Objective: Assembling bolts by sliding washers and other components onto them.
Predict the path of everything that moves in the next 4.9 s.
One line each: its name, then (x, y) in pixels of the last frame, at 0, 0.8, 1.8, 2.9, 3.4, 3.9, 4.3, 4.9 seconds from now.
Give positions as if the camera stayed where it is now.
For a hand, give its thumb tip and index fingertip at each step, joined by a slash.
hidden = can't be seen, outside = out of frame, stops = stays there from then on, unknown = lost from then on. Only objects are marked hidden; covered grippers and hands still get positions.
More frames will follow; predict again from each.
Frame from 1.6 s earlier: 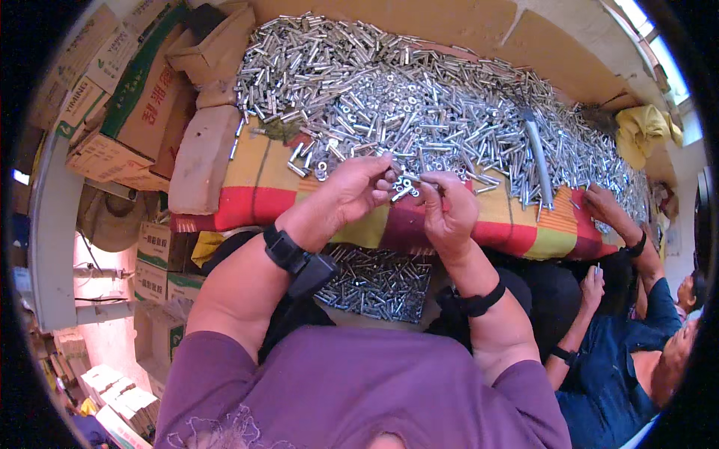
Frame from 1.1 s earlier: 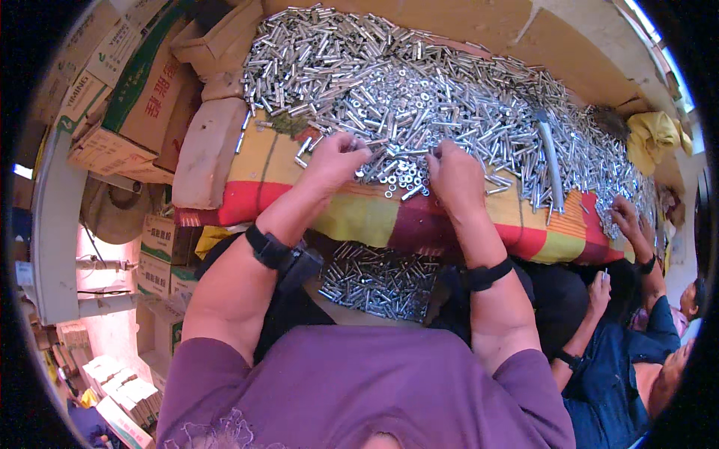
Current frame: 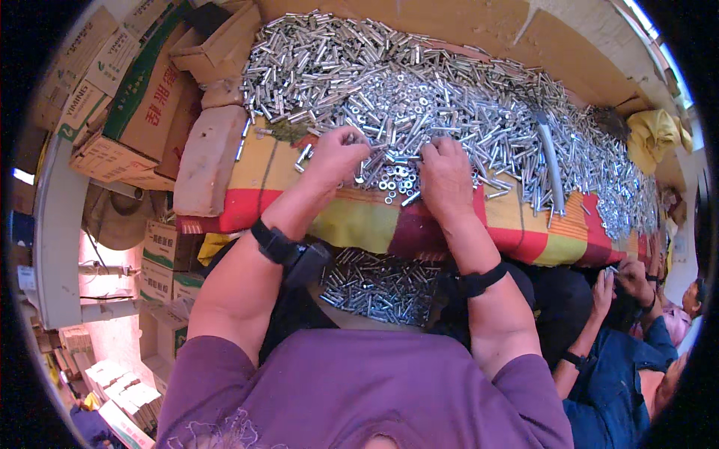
bunch of silver bolts: (357, 146) (365, 163) (369, 154) (363, 160) (366, 145) (374, 161) (361, 166) (365, 168)
silver bolt: hidden hidden hidden hidden hidden (409, 162) (385, 152) hidden
left hand: (367, 152)/(369, 149) (376, 143)/(374, 150) (378, 157)/(375, 152) (365, 167)/(353, 162) (370, 153)/(354, 150) (394, 170)/(396, 167) (368, 143)/(368, 149) (377, 169)/(381, 157)
right hand: (430, 161)/(429, 158) (403, 183)/(405, 176) (428, 153)/(429, 151) (410, 172)/(410, 169) (446, 146)/(442, 148) (431, 155)/(427, 156) (396, 161)/(399, 159) (428, 145)/(429, 135)

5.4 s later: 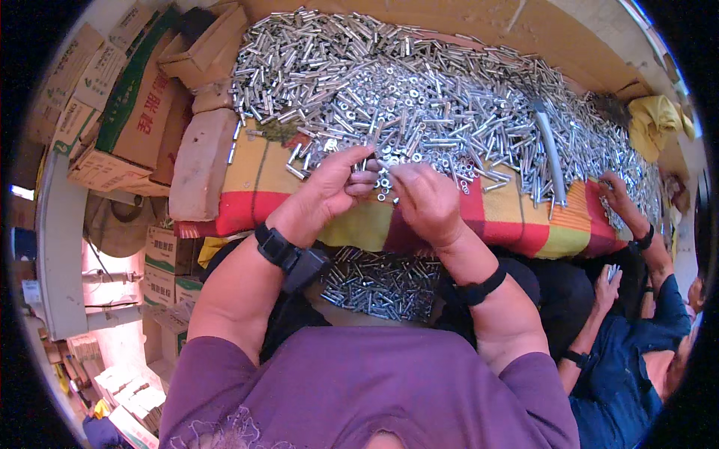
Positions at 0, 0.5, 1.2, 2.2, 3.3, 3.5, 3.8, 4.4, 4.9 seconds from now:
bunch of silver bolts: (361, 167) (359, 179) (350, 137) (391, 132) (381, 176) (378, 170) (384, 171) (394, 174) (410, 172)
silver bolt: (403, 195) (403, 195) (403, 195) (403, 195) (403, 195) (403, 195) (412, 191) (428, 183) hidden
left hand: (369, 146)/(369, 154) (372, 160)/(377, 165) (371, 140)/(366, 146) (411, 142)/(402, 140) (394, 156)/(392, 167) (396, 149)/(398, 156) (410, 193)/(398, 176) (410, 156)/(409, 165) (428, 155)/(429, 164)
right hand: (399, 180)/(398, 169) (399, 163)/(402, 145) (406, 161)/(410, 157) (449, 149)/(449, 142) (400, 180)/(394, 186) (455, 171)/(460, 174) (455, 173)/(461, 176) (438, 199)/(430, 193) (469, 173)/(470, 168)

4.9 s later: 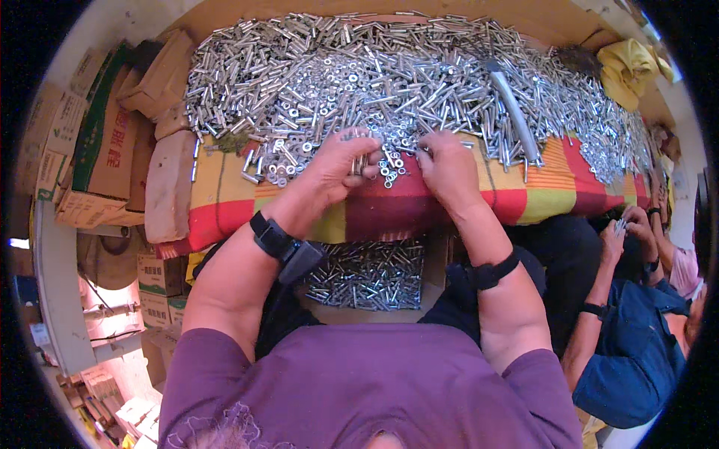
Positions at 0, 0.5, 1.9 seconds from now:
bunch of silver bolts: (358, 157) (367, 141) (297, 161)
left hand: (374, 137)/(377, 145) (370, 142)/(365, 141) (301, 139)/(321, 138)
right hand: (425, 148)/(426, 142) (418, 147)/(424, 149) (334, 129)/(345, 137)

